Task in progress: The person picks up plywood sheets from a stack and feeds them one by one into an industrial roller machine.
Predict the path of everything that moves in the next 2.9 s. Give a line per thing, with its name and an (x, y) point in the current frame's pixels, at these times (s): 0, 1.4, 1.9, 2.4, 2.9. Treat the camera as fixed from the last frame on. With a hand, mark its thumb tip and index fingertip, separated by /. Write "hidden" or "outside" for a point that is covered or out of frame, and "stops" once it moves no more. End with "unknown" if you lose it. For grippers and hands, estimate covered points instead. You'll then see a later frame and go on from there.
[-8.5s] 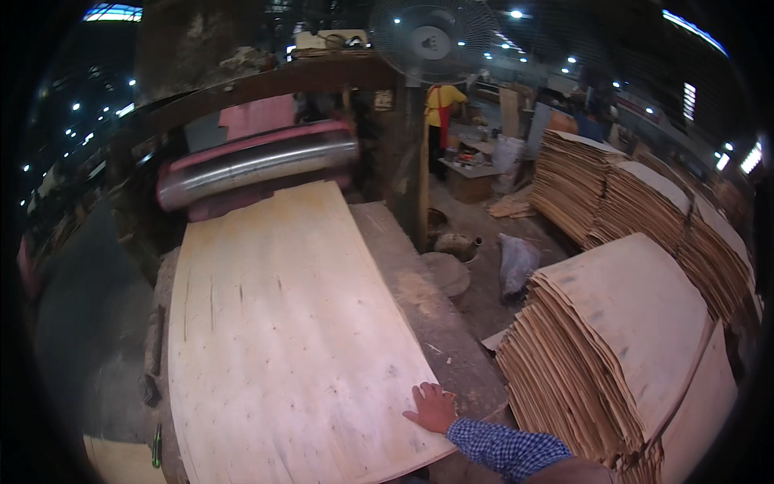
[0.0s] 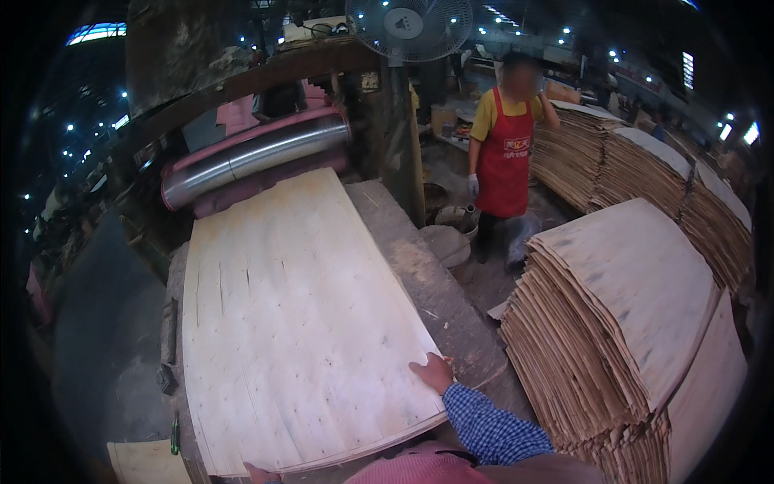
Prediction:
pale cracked plywood veneer sheet: (302, 317) (286, 346) (278, 338) (260, 333) (280, 331)
left hand: (257, 455)/(252, 454) (285, 467)/(302, 466) (289, 463)/(300, 465) (276, 474)/(299, 467) (244, 459)/(251, 448)
right hand: (412, 365)/(428, 361) (372, 353)/(360, 355) (341, 402)/(340, 395) (339, 393)/(333, 384) (403, 385)/(398, 375)

